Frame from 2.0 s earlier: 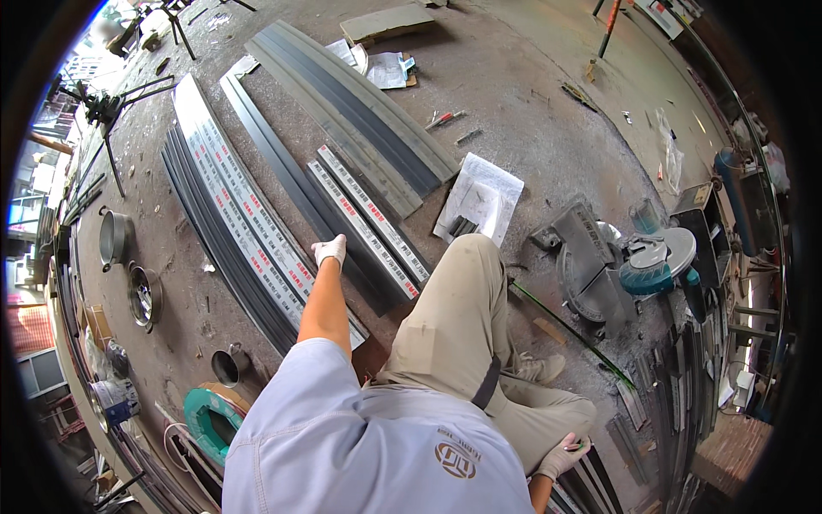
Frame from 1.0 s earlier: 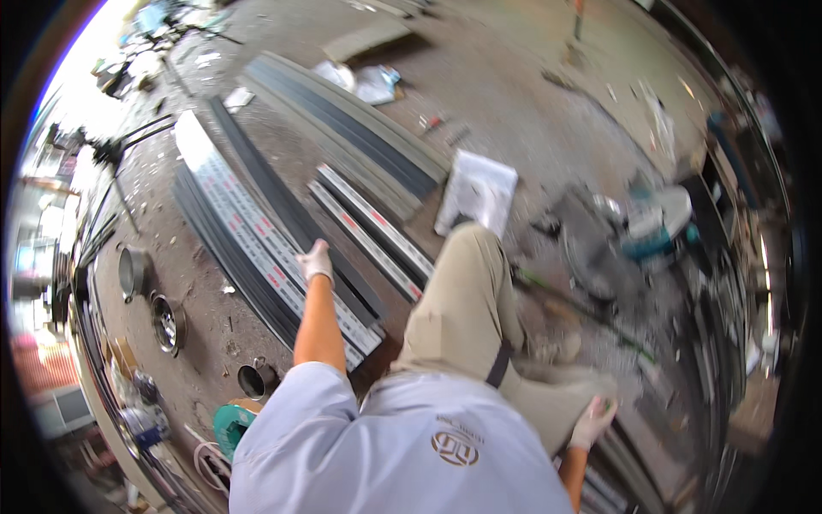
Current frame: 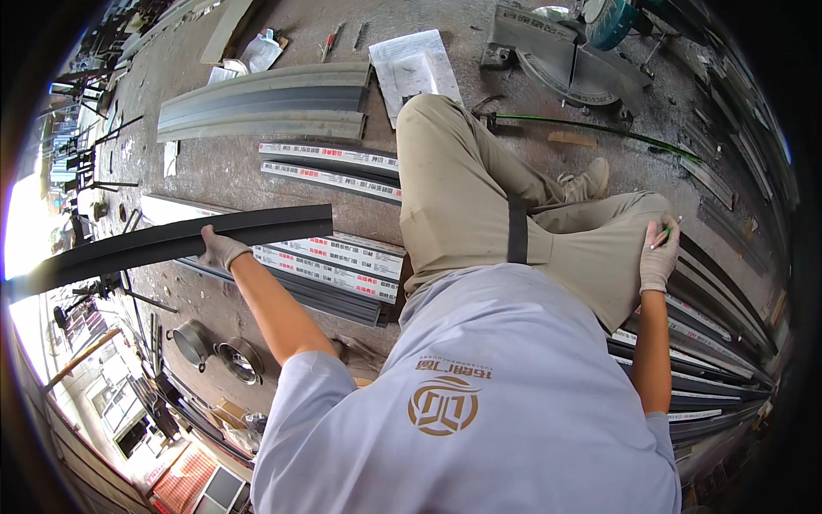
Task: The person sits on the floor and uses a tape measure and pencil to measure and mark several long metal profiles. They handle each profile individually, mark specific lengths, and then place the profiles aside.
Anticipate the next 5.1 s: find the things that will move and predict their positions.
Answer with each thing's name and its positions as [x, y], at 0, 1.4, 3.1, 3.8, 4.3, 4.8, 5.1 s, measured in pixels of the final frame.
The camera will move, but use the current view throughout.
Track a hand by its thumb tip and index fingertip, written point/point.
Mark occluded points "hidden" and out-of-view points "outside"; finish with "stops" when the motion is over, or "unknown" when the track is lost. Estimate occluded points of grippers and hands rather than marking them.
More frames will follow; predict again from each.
long dark gray metal profile: [167, 242] [177, 168] [508, 111] [610, 38] [554, 73] [518, 146] [530, 204]
green and orange marking pencil: [661, 236] [667, 230] [720, 214] [723, 278] [699, 266] [652, 259] [594, 217]
short metal profile with white label film: [331, 179] [331, 179] [331, 179] [330, 184] [321, 221] [311, 221] [311, 221]
short metal profile with white label film: [331, 154] [331, 154] [331, 154] [333, 158] [321, 199] [313, 201] [313, 201]
left hand: [209, 224]/[203, 247] [231, 180]/[194, 187] [413, 152]/[416, 109] [369, 175]/[378, 162] [353, 215]/[362, 200] [371, 160]/[355, 133] [507, 240]/[536, 176]
right hand: [651, 223]/[663, 216] [652, 218]/[665, 210] [681, 232]/[713, 195] [680, 280]/[723, 260] [656, 271]/[698, 250] [618, 267]/[652, 234] [566, 241]/[592, 207]

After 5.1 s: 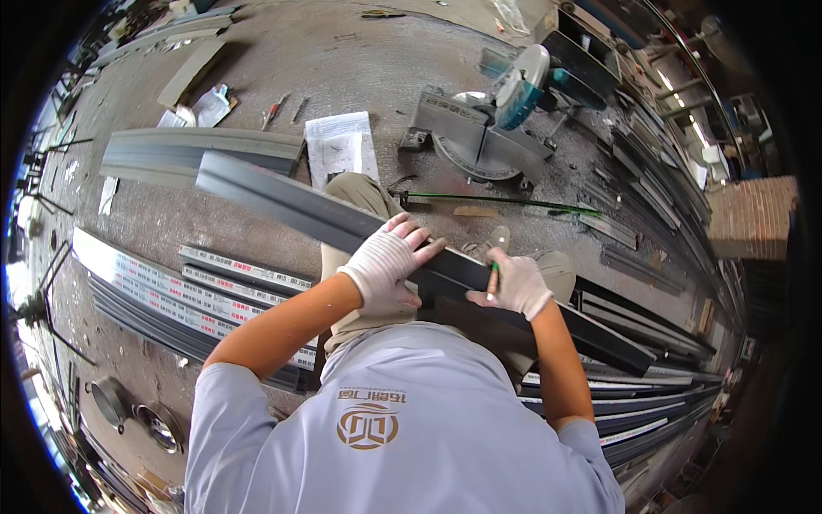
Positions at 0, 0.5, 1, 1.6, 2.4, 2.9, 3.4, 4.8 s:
long dark gray metal profile: [437, 267] [447, 285] [430, 277] [425, 267] [428, 272] [475, 278] [482, 286] [511, 294]
tape measure with green blade: [495, 199] [495, 199] [495, 199] [494, 199] [527, 219] [566, 186] [578, 212] [553, 315]
green and orange marking pencil: [495, 274] [521, 297] [535, 316] [536, 316] [533, 314] [528, 309] [538, 312] [543, 311]
left hand: [417, 299]/[441, 242] [408, 302]/[417, 252] [421, 210]/[411, 188] [398, 214]/[393, 203] [408, 214]/[413, 211] [445, 194]/[437, 199] [415, 216]/[404, 223] [385, 262]/[368, 266]
right hand: [470, 297]/[493, 266] [495, 313]/[515, 284] [512, 315]/[530, 296] [518, 308]/[530, 296] [515, 305]/[528, 293] [512, 305]/[523, 292] [524, 304]/[541, 291] [532, 301]/[544, 295]

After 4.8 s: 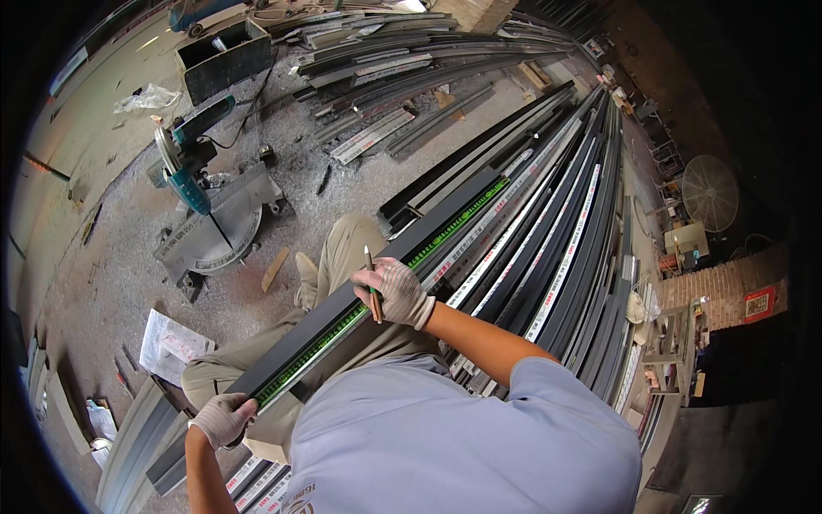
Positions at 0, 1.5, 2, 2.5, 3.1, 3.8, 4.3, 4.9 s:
long dark gray metal profile: [337, 312] [301, 341] [273, 369] [291, 350] stops
tape measure with green blade: [353, 315] [321, 341] [313, 355] [286, 367] [281, 370] [274, 376] stops
green and orange marking pencil: [372, 288] [376, 280] [369, 273] [342, 301] [332, 313] [325, 322] stops
left hand: [253, 403]/[254, 415] [260, 401]/[229, 380] [269, 395]/[235, 380] stops
right hand: [357, 292]/[357, 280] [366, 285]/[356, 269] [350, 278]/[339, 266] [326, 317]/[321, 313] [320, 331]/[318, 332] [313, 340]/[315, 340] stops

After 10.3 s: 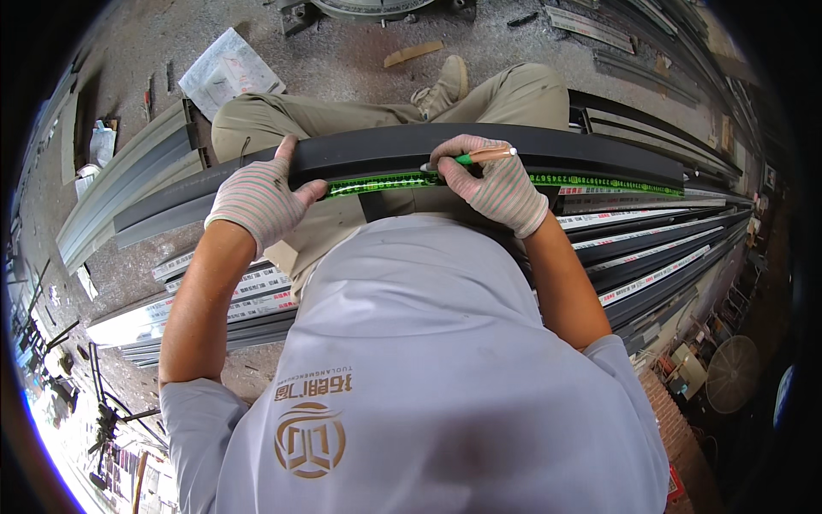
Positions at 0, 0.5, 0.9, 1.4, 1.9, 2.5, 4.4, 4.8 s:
long dark gray metal profile: [392, 148] [391, 148] [392, 149] [392, 149] [396, 148] [451, 154] [389, 163] [391, 163]
tape measure with green blade: [430, 179] [430, 179] [431, 179] [442, 178] [451, 160] [558, 145] [416, 144] [418, 145]
green and orange marking pencil: [469, 159] [470, 158] [469, 160] [492, 145] [500, 149] [493, 128] [460, 113] [459, 114]
left hand: [318, 188]/[287, 135] [319, 188]/[286, 135] [318, 188]/[286, 135] [318, 187]/[286, 135] [314, 165]/[289, 140] [299, 142]/[286, 145] [318, 153]/[297, 146] [319, 154]/[297, 146]
right hand: [441, 163]/[436, 160] [441, 163]/[437, 161] [441, 164]/[437, 160] [463, 147]/[453, 142] [465, 148]/[474, 118] [464, 126]/[474, 106] [425, 132]/[426, 123] [426, 133]/[425, 123]

